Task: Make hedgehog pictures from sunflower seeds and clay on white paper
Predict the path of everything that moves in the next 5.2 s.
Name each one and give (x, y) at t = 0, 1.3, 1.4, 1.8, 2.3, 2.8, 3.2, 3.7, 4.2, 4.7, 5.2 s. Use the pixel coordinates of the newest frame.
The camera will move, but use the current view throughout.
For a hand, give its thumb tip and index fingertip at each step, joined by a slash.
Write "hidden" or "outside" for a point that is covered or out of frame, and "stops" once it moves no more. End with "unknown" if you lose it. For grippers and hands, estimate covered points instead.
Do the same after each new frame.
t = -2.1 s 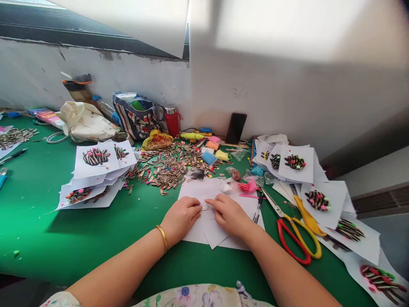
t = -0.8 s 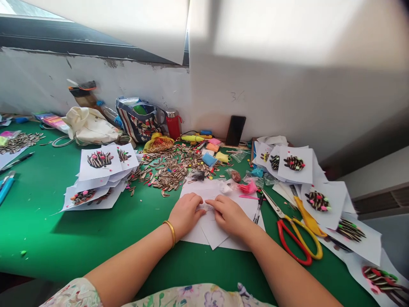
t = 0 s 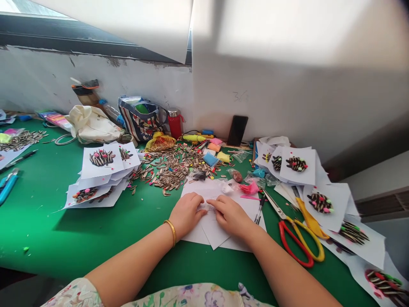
right hand: (219, 211)/(206, 202) (219, 210)/(206, 201) (219, 211)/(207, 201) (219, 210)/(207, 200) (219, 210)/(207, 200) (219, 210)/(207, 201) (219, 210)/(207, 201) (219, 210)/(207, 201) (216, 218)/(202, 214) stops

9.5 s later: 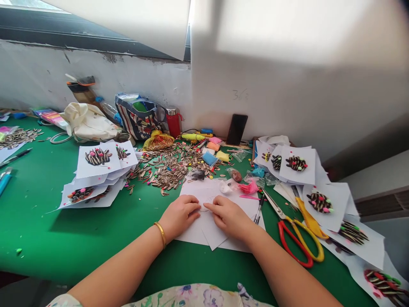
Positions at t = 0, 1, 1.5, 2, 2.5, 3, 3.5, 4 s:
left hand: (198, 213)/(202, 208) (198, 213)/(205, 208) (202, 213)/(209, 211) (203, 214)/(211, 208) (201, 213)/(204, 202) stops

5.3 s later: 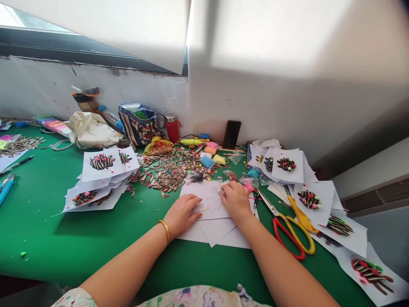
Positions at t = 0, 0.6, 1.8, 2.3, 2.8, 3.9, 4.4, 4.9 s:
black clay in clear plastic bag: (197, 178) (197, 178) (197, 178) (197, 178) (197, 178) (203, 175) (214, 194) (215, 196)
left hand: (199, 213)/(202, 201) (174, 166)/(166, 146) (206, 203)/(205, 199) (208, 206)/(210, 199) (197, 189)/(198, 190) (190, 182)/(189, 179) (204, 196)/(203, 192) (206, 195)/(202, 194)

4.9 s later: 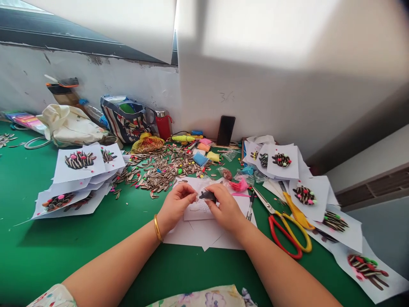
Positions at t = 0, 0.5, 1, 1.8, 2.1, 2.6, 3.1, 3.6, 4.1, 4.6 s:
left hand: (198, 194)/(194, 193) (196, 197)/(202, 193) (200, 200)/(198, 203) (200, 200)/(201, 201) (198, 199)/(199, 201) (199, 199)/(199, 201) (197, 199)/(197, 200) (197, 197)/(197, 199) stops

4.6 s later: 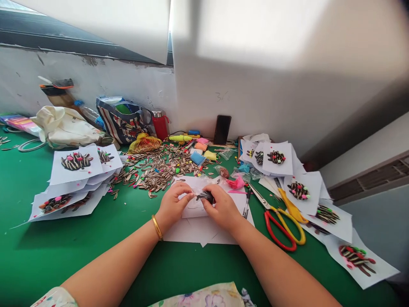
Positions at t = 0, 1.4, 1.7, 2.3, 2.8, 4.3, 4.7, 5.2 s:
black clay in clear plastic bag: (206, 197) (217, 192) (217, 193) stops
left hand: (194, 193)/(192, 195) (191, 191)/(193, 190) (194, 194)/(190, 195) (193, 193)/(192, 198) (193, 194)/(192, 198) (195, 200)/(195, 202) stops
right hand: (204, 200)/(202, 193) (215, 196)/(213, 188) (213, 196)/(213, 188) stops

